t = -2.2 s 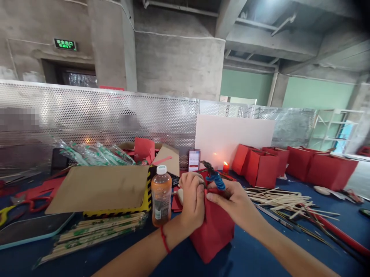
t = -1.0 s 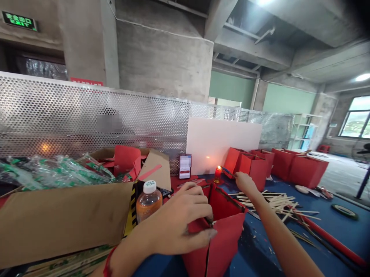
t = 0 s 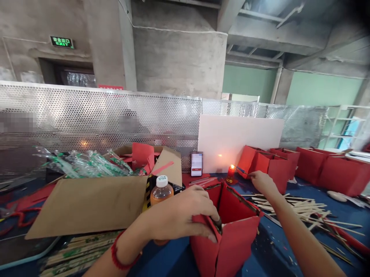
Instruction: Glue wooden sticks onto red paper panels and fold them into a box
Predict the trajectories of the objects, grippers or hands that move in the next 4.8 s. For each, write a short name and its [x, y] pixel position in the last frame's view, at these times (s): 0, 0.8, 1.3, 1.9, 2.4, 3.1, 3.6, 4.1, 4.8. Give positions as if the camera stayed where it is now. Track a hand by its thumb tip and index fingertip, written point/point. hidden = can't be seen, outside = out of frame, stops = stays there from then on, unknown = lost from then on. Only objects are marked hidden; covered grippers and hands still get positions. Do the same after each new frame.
red paper box: [225, 231] [227, 234] [229, 237] [232, 237] [230, 233] [238, 245] [260, 274] [254, 275] [251, 264]
glue applicator stick with blue wrap: [247, 175] [248, 176] [249, 176] [248, 176] [250, 176] [256, 157] [234, 197] [228, 201] [323, 225]
left hand: [219, 245]/[220, 232] [227, 242]/[226, 233] [228, 241]/[226, 233] [227, 240]/[225, 231] [212, 232]/[216, 224] [219, 226]/[216, 219] [233, 238]/[221, 228] [227, 229]/[215, 223] [231, 236]/[218, 230]
right hand: [252, 177]/[248, 178] [253, 178]/[249, 178] [253, 178]/[249, 178] [253, 178]/[248, 179] [255, 177]/[251, 176] [249, 170]/[238, 163] [250, 247]/[240, 232] [240, 235]/[239, 230] [332, 254]/[300, 259]

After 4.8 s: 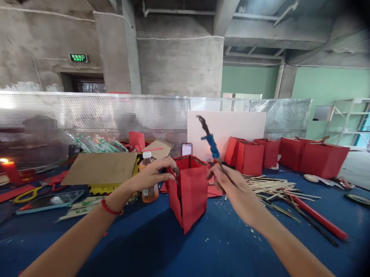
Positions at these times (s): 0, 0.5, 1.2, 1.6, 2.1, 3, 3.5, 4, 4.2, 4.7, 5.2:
glue applicator stick with blue wrap: [219, 160] [214, 211] [212, 206] [212, 200] [212, 206] [225, 161] [194, 163] [188, 161] [190, 166] [193, 176] [188, 171]
left hand: [176, 175]/[172, 176] [177, 178]/[174, 177] [178, 178]/[175, 179] [178, 178]/[174, 179] [178, 178]/[173, 179] [177, 178]/[175, 177] [180, 180]/[177, 177] [182, 178]/[178, 176] [182, 178]/[179, 175] [183, 184]/[180, 175] [182, 180]/[179, 172]
right hand: [214, 170]/[208, 181] [219, 217]/[220, 232] [216, 209]/[220, 224] [218, 200]/[223, 221] [218, 205]/[224, 229] [208, 176]/[202, 173] [186, 179]/[182, 177] [180, 180]/[182, 175] [180, 179]/[180, 175] [183, 183]/[185, 175] [182, 183]/[185, 172]

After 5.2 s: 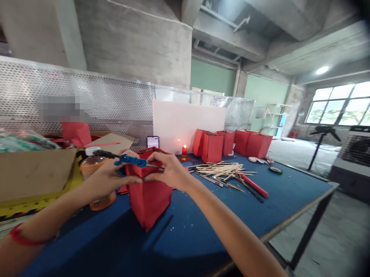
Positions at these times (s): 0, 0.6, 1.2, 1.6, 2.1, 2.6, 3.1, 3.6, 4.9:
red paper box: [150, 192] [154, 185] [154, 185] [149, 187] [150, 189] [150, 190] [145, 184] stops
glue applicator stick with blue wrap: [150, 165] [204, 155] [197, 173] [196, 166] [195, 161] [198, 161] [193, 165] [184, 178] [184, 178]
left hand: [143, 177]/[141, 168] [157, 193]/[162, 176] [174, 212]/[183, 193] [144, 168]/[145, 157] [144, 168]/[143, 171] [149, 169]/[147, 170] [172, 220]/[193, 206] [184, 228]/[189, 190] [174, 228]/[194, 212]
right hand: [142, 179]/[146, 168] [180, 154]/[177, 156] [181, 170]/[174, 180] unknown

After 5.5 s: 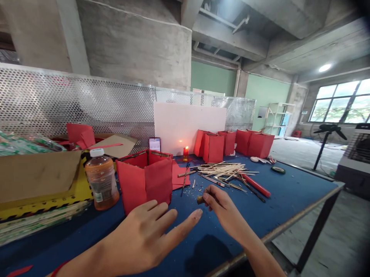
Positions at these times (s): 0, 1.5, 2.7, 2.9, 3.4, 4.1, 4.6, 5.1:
left hand: [173, 224]/[198, 211] [176, 228]/[196, 217] [182, 237]/[196, 214] [180, 228]/[194, 208] [178, 224]/[192, 210] [178, 221]/[191, 204] [179, 224]/[191, 205] [179, 225]/[190, 207]
right hand: [203, 192]/[206, 202] [205, 203]/[200, 209] [203, 214]/[194, 202] [204, 208]/[197, 196] [197, 211]/[195, 211] [197, 211]/[196, 208] [197, 211]/[196, 208] [196, 213]/[195, 211]

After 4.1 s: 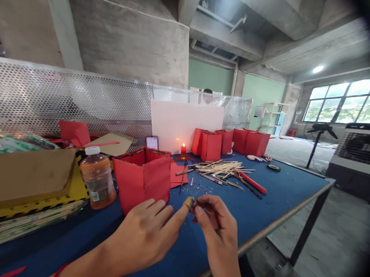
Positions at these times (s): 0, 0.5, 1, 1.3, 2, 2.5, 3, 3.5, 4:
red paper box: [143, 179] [143, 179] [143, 179] [143, 179] [143, 179] [143, 179] [140, 191] [127, 192] [128, 189]
glue applicator stick with blue wrap: [183, 177] [183, 177] [183, 177] [183, 177] [183, 177] [183, 177] [187, 166] [192, 162] [192, 162]
left hand: [177, 218]/[190, 201] [178, 221]/[190, 202] [178, 222]/[189, 204] [178, 221]/[189, 200] [178, 218]/[187, 201] [143, 171]/[150, 158] [147, 173]/[146, 165] [143, 164]/[138, 162] [144, 165]/[140, 165]
right hand: [196, 207]/[195, 205] [196, 207]/[195, 205] [195, 209]/[194, 208] [193, 211]/[193, 209] [188, 212]/[185, 218] [186, 176]/[188, 180] [188, 171]/[188, 176] [193, 167]/[192, 173] [194, 168]/[193, 174]

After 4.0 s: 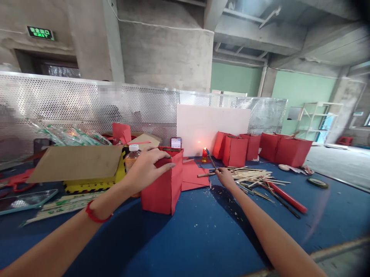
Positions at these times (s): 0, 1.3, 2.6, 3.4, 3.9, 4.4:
red paper box: [162, 182] [164, 182] [167, 183] [166, 182] [165, 176] [178, 164]
glue applicator stick with blue wrap: [214, 165] [215, 165] [214, 166] [215, 166] [214, 157] [213, 144]
left hand: [175, 163]/[170, 162] [174, 169]/[169, 161] [173, 171]/[167, 167] [171, 176]/[168, 168] [168, 165]/[164, 154] [167, 152]/[162, 148]

